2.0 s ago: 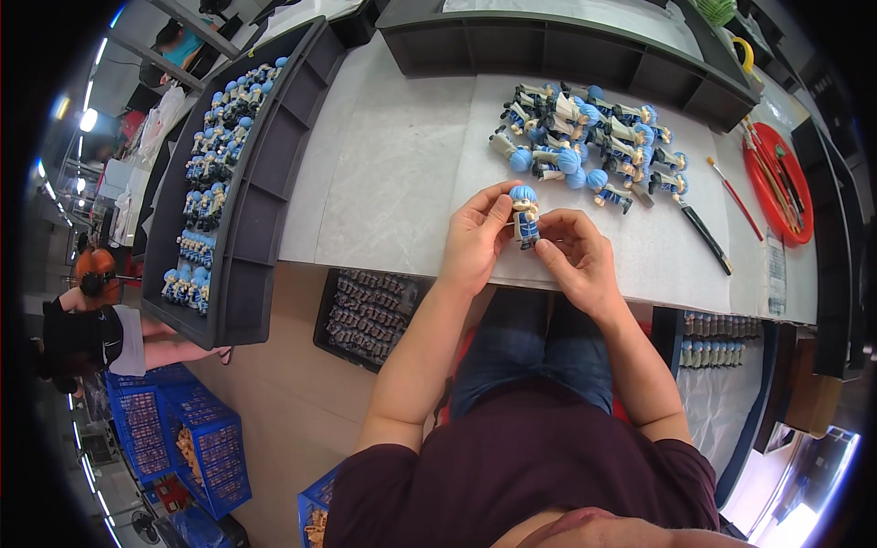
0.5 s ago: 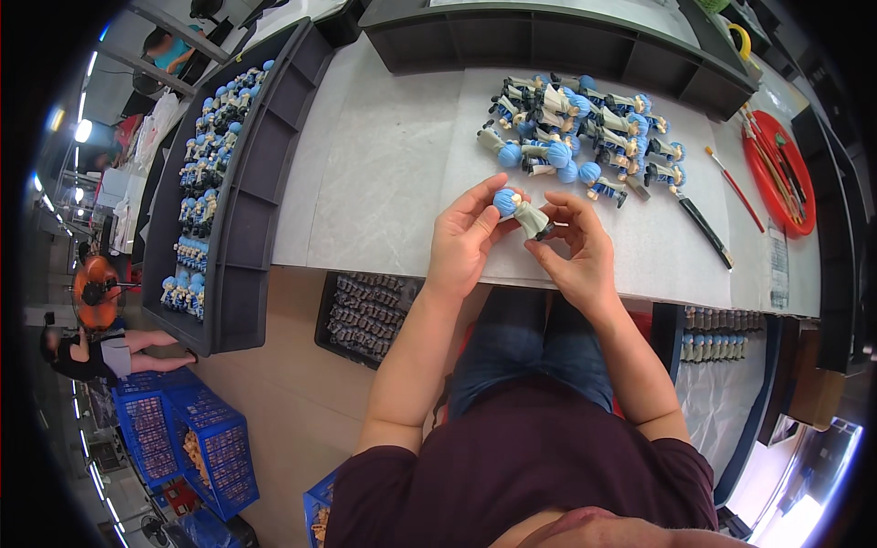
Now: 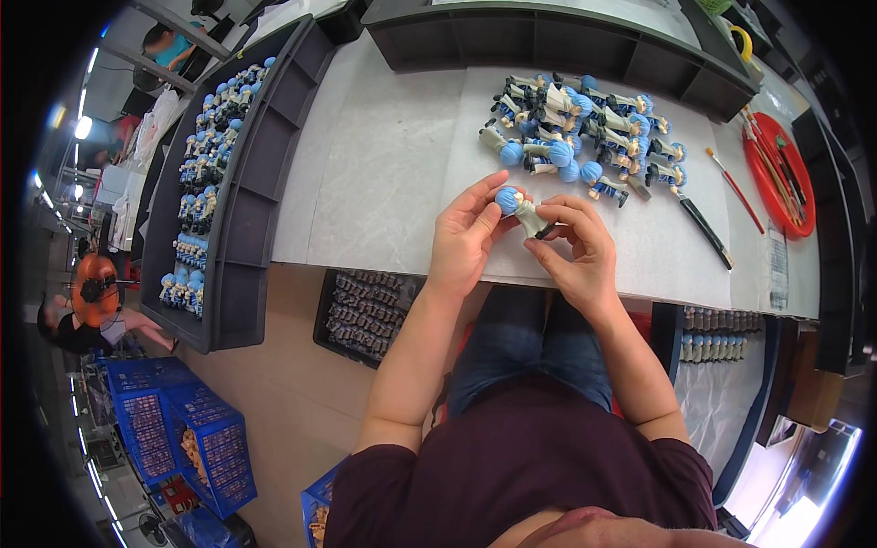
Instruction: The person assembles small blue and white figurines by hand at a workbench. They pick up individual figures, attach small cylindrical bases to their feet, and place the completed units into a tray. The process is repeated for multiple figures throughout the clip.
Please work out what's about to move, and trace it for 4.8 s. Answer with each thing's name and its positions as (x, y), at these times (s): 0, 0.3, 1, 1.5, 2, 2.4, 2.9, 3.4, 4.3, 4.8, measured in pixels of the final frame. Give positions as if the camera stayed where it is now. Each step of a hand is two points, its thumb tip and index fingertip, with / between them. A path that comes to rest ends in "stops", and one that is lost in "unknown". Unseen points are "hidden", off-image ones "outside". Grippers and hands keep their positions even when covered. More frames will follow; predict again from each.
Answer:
blue-haired figurine: (523, 211) (528, 211) (524, 222) (517, 218) (519, 211) (523, 206) (519, 215) (769, 304) hidden hidden
left hand: (497, 202)/(505, 173) (501, 204)/(515, 180) (493, 192)/(507, 207) (486, 189)/(508, 190) (489, 192)/(509, 177) (501, 205)/(495, 167) (500, 220)/(497, 179) (490, 223)/(493, 190) (524, 218)/(530, 201) (538, 204)/(541, 188)
right hand: (532, 243)/(540, 208) (544, 231)/(546, 204) (554, 221)/(544, 205) (552, 223)/(541, 203) (537, 240)/(552, 196) (546, 238)/(565, 183) (533, 232)/(539, 205) (759, 311)/(774, 305) (773, 334)/(780, 339) (567, 169)/(564, 141)

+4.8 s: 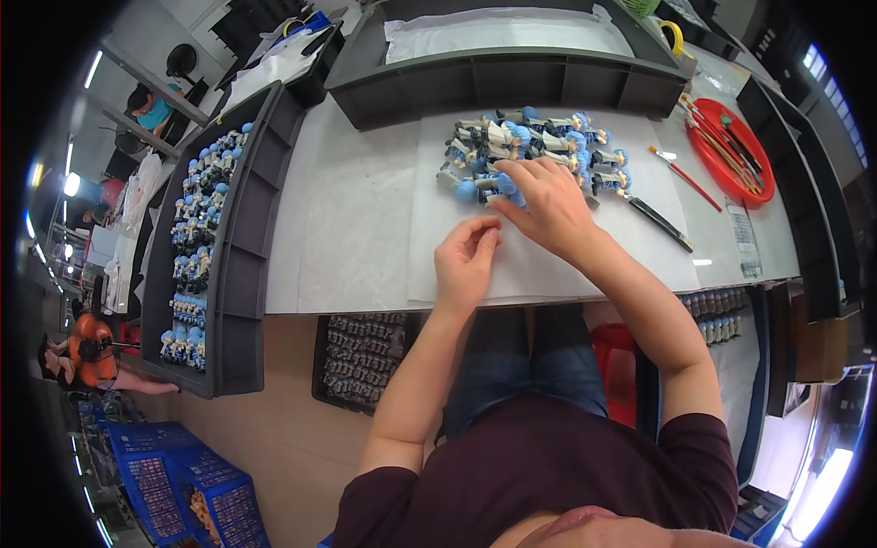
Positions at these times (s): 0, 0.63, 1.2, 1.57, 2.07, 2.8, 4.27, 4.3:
blue-haired figurine: (493, 184) (502, 244) (528, 260) (528, 263) (526, 263) (535, 259) stops
black craft knife: (659, 222) (659, 222) (659, 222) (657, 216) (680, 209) stops
small red and grey sanding block: (586, 200) (586, 200) (586, 200) (586, 200) (582, 197) (552, 243) (552, 234) (547, 238)
left hand: (495, 233)/(496, 219) (479, 229)/(497, 211) (526, 266)/(516, 239) (530, 274)/(527, 250) (530, 271)/(525, 253) (540, 270)/(532, 254) (541, 263)/(531, 248) (541, 262)/(531, 247)
right hand: (515, 197)/(508, 172) (519, 241)/(515, 215) (647, 205)/(647, 187) (665, 228)/(666, 210) (597, 209)/(597, 198) (562, 241)/(563, 234) stops

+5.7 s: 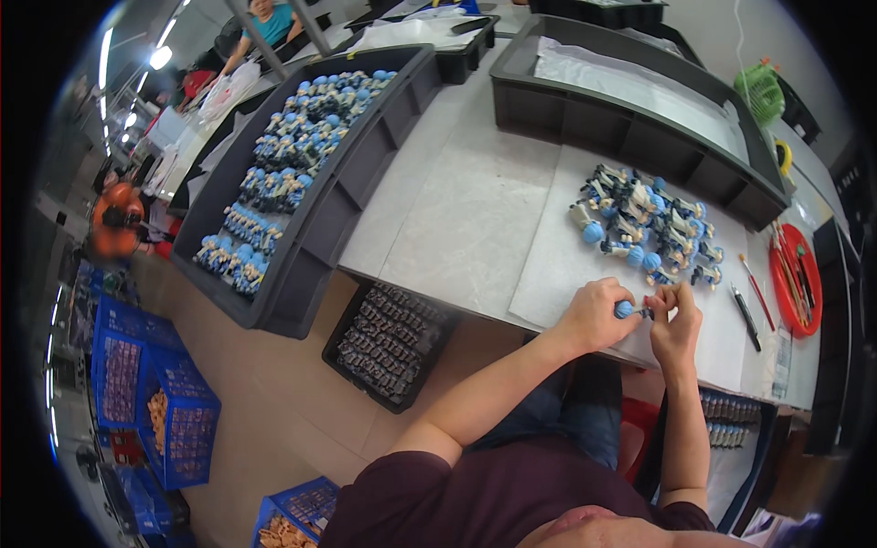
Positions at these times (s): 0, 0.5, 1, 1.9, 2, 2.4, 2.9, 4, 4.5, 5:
small red and grey sanding block: hidden hidden hidden (671, 301) (650, 303) (652, 301) (666, 291) (744, 281) stops
left hand: (635, 318)/(630, 304) (635, 319)/(629, 305) (635, 320)/(630, 305) (631, 320)/(627, 307) (632, 321)/(628, 307) (631, 320)/(627, 305) (628, 320)/(624, 308) (617, 294)/(624, 274) (620, 285)/(626, 274) (622, 293)/(629, 275)
right hand: (653, 300)/(662, 305) (652, 300)/(661, 305) (650, 301)/(658, 305) (678, 297)/(690, 311) (659, 304)/(669, 312) (658, 302)/(666, 307) (675, 291)/(686, 302) (638, 329)/(648, 299) (624, 327)/(629, 304) (621, 332)/(646, 297)

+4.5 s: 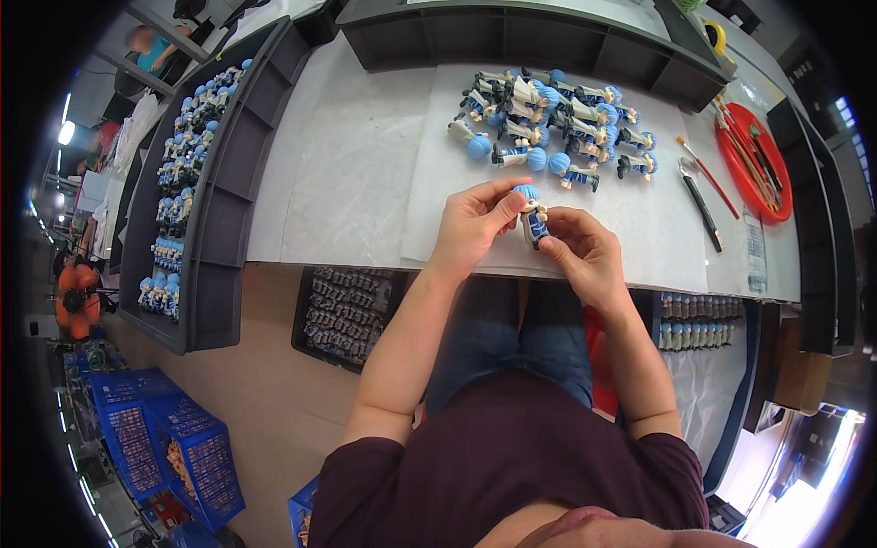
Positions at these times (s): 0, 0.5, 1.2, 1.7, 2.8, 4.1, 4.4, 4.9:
blue-haired figurine: (532, 215) (534, 218) (542, 213) (725, 267) (686, 339) hidden hidden hidden
left hand: (521, 196)/(529, 182) (526, 204)/(533, 182) (516, 218)/(524, 179) (502, 224)/(503, 187) (501, 218)/(505, 189) (494, 219)/(501, 190) (497, 222)/(505, 194) (527, 231)/(537, 207)
right hand: (541, 241)/(543, 213) (538, 247)/(560, 202) (541, 244)/(560, 198) (721, 284)/(739, 277) (692, 349)/(697, 336) (699, 328)/(708, 325) (713, 324)/(717, 327) (722, 251)/(741, 244)

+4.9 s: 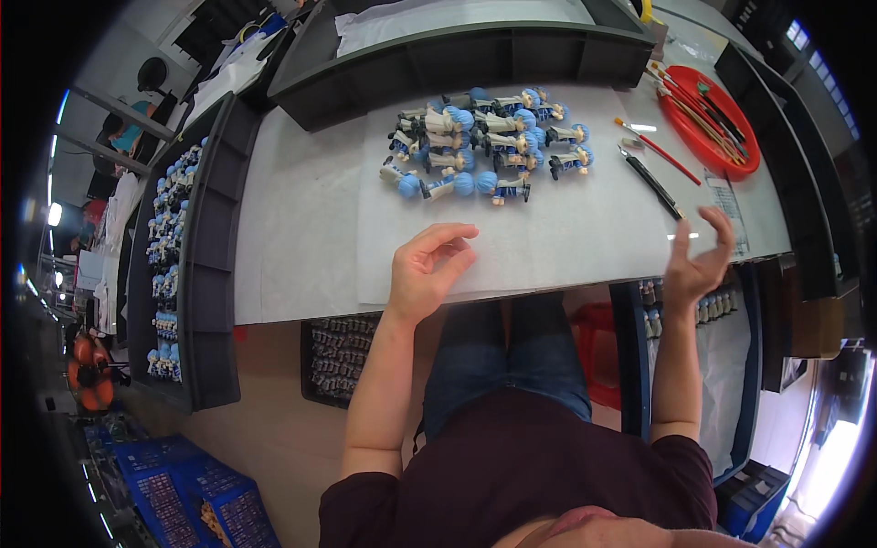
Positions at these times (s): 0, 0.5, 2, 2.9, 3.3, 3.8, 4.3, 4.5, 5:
blue-haired figurine: (503, 186) (481, 205) (456, 231) (457, 232) (455, 234) (468, 228) stops
left hand: (470, 255)/(475, 230) (445, 219)/(447, 191) (437, 216)/(448, 198) (435, 217)/(446, 199) (434, 217)/(446, 199) (442, 228)/(440, 200) stops
right hand: (684, 224)/(702, 211) (494, 219)/(491, 199) (469, 248)/(462, 224) (472, 245)/(460, 223) (472, 247)/(461, 222) (476, 259)/(482, 197) (480, 256)/(480, 200) (477, 256)/(481, 201) (475, 251)/(483, 200)

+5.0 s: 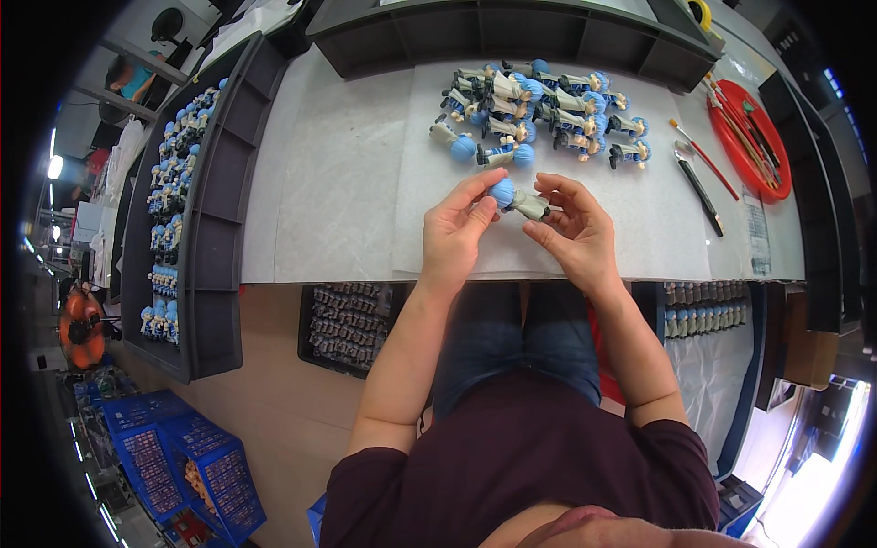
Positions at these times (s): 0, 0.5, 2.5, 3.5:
left hand: (493, 200)/(500, 171) (494, 199)/(501, 171) (470, 203)/(479, 196) (495, 206)/(493, 194)

